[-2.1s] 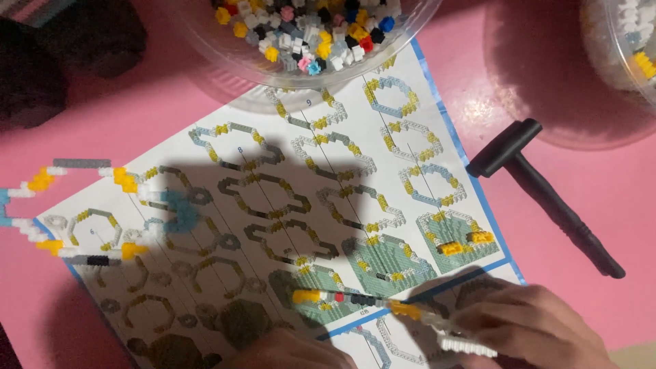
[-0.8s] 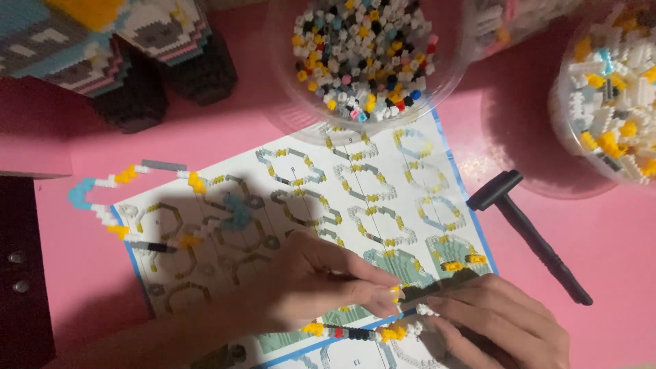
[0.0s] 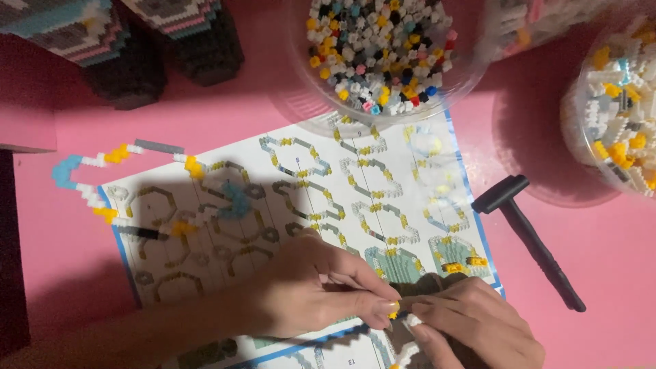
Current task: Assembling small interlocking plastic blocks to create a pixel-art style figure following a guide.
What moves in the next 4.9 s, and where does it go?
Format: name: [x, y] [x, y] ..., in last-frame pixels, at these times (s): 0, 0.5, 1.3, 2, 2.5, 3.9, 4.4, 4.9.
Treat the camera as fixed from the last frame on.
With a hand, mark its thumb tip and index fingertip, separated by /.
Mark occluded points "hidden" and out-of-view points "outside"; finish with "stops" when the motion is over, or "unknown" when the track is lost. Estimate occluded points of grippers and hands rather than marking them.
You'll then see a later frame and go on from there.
partly built white, yellow, black and red block ring: [404, 356] [372, 359] [373, 362] [364, 354] [364, 348] [383, 342] stops
small yellow block: [394, 310] [390, 316] [389, 316] [386, 313] [391, 312] hidden hidden [406, 300]
small yellow block: [454, 268] [454, 268] [454, 268] [454, 268] [454, 268] [454, 268] [377, 304] [374, 282]
left hand: [387, 309]/[395, 299] [387, 311]/[395, 302] [386, 311]/[392, 304] [386, 308]/[390, 301] [389, 307]/[396, 302] [386, 346]/[408, 318] [384, 318]/[401, 307] [388, 299]/[399, 286]
right hand: [411, 317]/[413, 311] [394, 323]/[402, 321] [394, 323]/[398, 322] [389, 322]/[398, 316] [395, 321]/[402, 315] [400, 331]/[399, 316] [454, 333]/[450, 314] [403, 318]/[423, 298]

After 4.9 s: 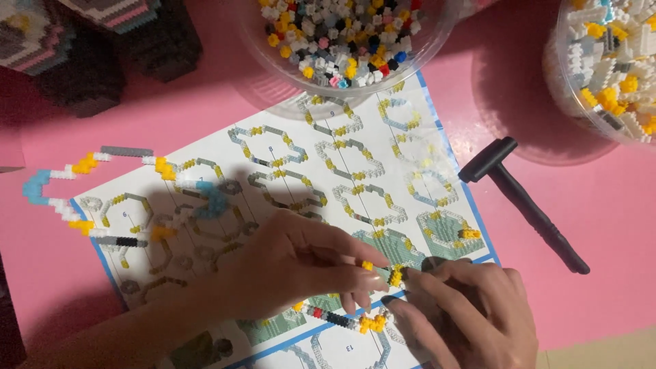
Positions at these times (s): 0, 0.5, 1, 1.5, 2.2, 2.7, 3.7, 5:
partly built white, yellow, black and red block ring: [374, 323] [375, 324] [369, 349] [355, 339] [356, 341] [354, 340] [347, 324] [359, 320]
small yellow block: [395, 281] [391, 282] [388, 303] [375, 291] [375, 292] [377, 291] [367, 282] hidden
small yellow block: [367, 266] [369, 254] [370, 281] [367, 282] [368, 280] [369, 281] [365, 276] hidden
left hand: [373, 283]/[386, 267] [372, 267]/[386, 251] [365, 271]/[385, 267] [368, 270]/[383, 267] [369, 268]/[382, 268] [368, 265]/[380, 269] [366, 263]/[374, 264] [378, 290]/[379, 270]
right hand: [393, 300]/[414, 277] [387, 290]/[395, 275] [382, 308]/[394, 293] [375, 297]/[383, 281] [373, 297]/[380, 281] [376, 296]/[385, 280] [367, 286]/[374, 271] [478, 258]/[486, 248]

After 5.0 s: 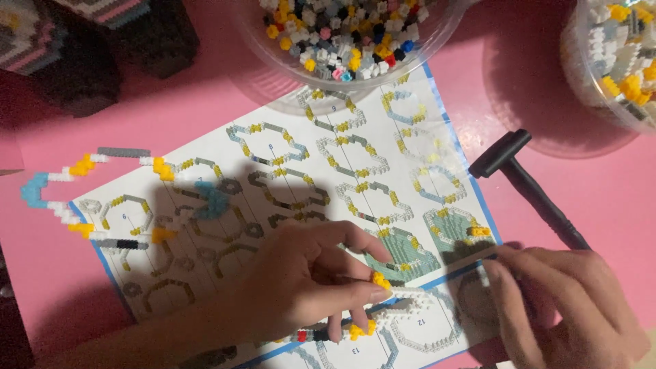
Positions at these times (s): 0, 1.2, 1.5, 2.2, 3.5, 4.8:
partly built white, yellow, black and red block ring: [363, 327] [361, 322] [361, 325] [357, 326] [368, 331] [371, 367]
small yellow block: [479, 232] [385, 258] [375, 256] [379, 269] [381, 287] [373, 300]
left hand: [382, 295]/[383, 275] [375, 273]/[396, 277] [374, 266]/[392, 278] [377, 264]/[380, 288] [377, 277]/[373, 283] [372, 288]/[373, 289]
right hand: [487, 261]/[496, 250] [386, 278]/[387, 263] [374, 269]/[381, 256] [356, 323]/[390, 283] [390, 321]/[382, 305] [382, 316]/[391, 308]

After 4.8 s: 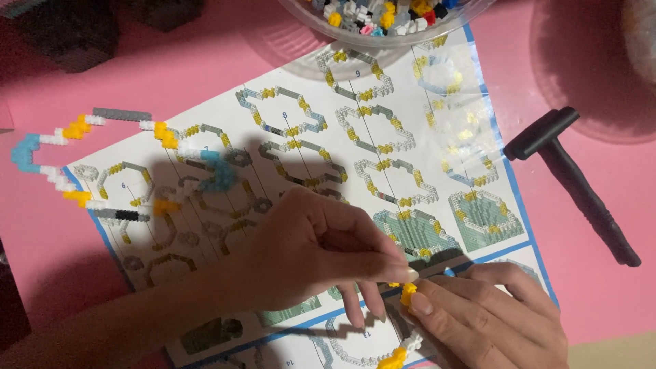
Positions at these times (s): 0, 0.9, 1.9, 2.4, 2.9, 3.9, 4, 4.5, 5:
partly built white, yellow, black and red block ring: [395, 357] [399, 353] [387, 353] [383, 347] [383, 341] [413, 310] [416, 309] [409, 305] [422, 306]
left hand: [400, 273]/[398, 274] [403, 284]/[394, 289] [400, 277]/[395, 285] [399, 274]/[394, 282] [399, 275]/[394, 279] [417, 288]/[391, 281] [419, 298]/[391, 281] [423, 290]/[393, 267] [425, 310]/[394, 279]
right hand: [404, 302]/[419, 295] [406, 299]/[404, 297] [400, 288]/[399, 293] [388, 296]/[394, 293] [388, 301]/[393, 287] [448, 313]/[475, 252] [459, 352]/[462, 253] [450, 347]/[444, 263] [453, 360]/[455, 250]

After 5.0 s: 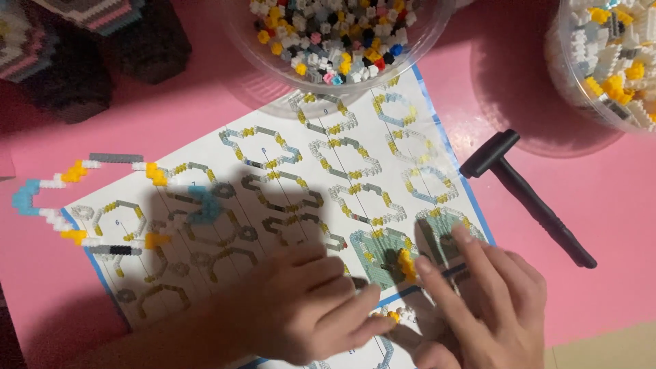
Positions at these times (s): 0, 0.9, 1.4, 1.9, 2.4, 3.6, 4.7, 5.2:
partly built white, yellow, black and red block ring: [393, 316] [390, 320] [390, 320] [390, 320] [390, 320] [390, 320] [410, 323] [379, 336]
tiny white block: hidden hidden hidden hidden hidden [404, 313] [383, 274] [382, 276]
left hand: [395, 319]/[366, 292] [396, 323]/[343, 322] [400, 327]/[344, 323] [385, 348]/[360, 343] [371, 349]/[359, 345] [400, 306]/[419, 301] [383, 268]/[398, 264] [377, 272]/[399, 266]
right hand: [421, 363]/[421, 261] [473, 318]/[471, 314] [478, 332]/[471, 331] [444, 30]/[453, 35] outside/[432, 3] [434, 327]/[456, 338] [398, 319]/[404, 302] [392, 299]/[397, 291]

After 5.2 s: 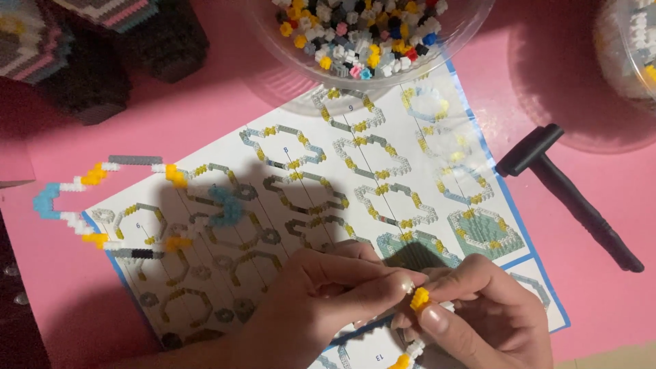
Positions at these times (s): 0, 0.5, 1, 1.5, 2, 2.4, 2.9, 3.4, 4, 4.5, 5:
partly built white, yellow, black and red block ring: [408, 354] [394, 357] [392, 356] [392, 355] [391, 355] [389, 353] [388, 354] [392, 358] [397, 348] [403, 364] [404, 355]
left hand: [404, 284]/[426, 276] [404, 284]/[423, 281] [400, 281]/[424, 276] [400, 279]/[422, 280] [404, 281]/[420, 282] [402, 281]/[419, 280] [401, 279]/[415, 286] [396, 275]/[415, 278] [404, 291]/[398, 295] [401, 290]/[392, 305] [400, 286]/[390, 306]
right hand: [421, 314]/[426, 304] [418, 312]/[422, 301] [417, 314]/[424, 302] [417, 307]/[423, 302] [418, 308]/[424, 301] [416, 305]/[423, 300] [409, 299]/[420, 297] [399, 318]/[441, 275] [400, 322]/[433, 281] [403, 325]/[424, 285] [409, 300]/[401, 307]

